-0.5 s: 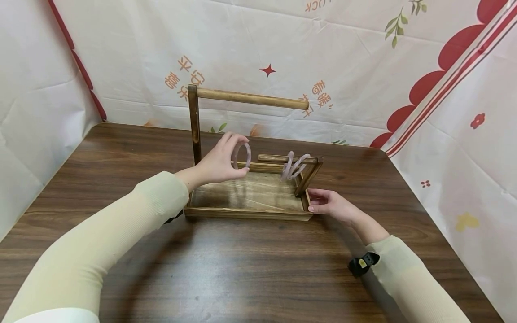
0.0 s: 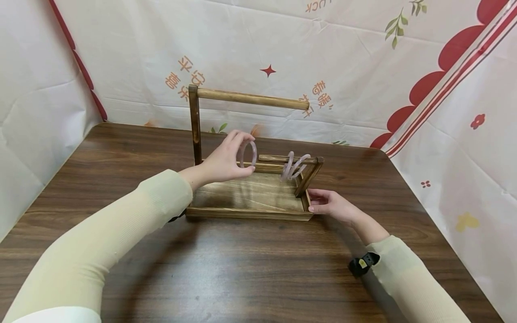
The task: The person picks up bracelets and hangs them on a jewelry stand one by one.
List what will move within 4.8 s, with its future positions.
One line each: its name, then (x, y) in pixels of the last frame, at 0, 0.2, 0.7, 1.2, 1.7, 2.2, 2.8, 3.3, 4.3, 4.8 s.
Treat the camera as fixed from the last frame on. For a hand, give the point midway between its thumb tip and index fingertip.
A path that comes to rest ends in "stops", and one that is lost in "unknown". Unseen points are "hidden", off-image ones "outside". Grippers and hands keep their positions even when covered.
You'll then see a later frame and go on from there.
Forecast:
pale lilac bangle bracelet: (248, 156) (250, 156) (256, 156) (265, 157) (273, 157) (277, 157) (278, 160) (280, 162) (282, 165) (282, 165)
left hand: (262, 154) (264, 155) (271, 155) (279, 156) (286, 156) (290, 156) (290, 159) (293, 159) (290, 157) (274, 159)

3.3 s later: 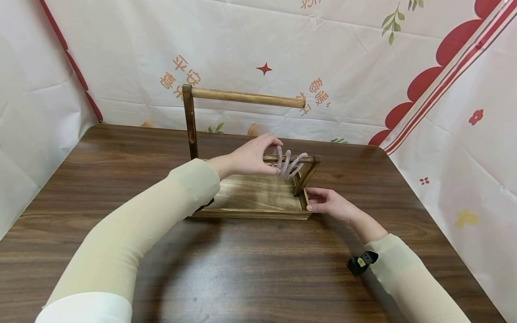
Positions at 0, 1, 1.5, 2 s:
left hand: (290, 158) (287, 156) (270, 158) (257, 162)

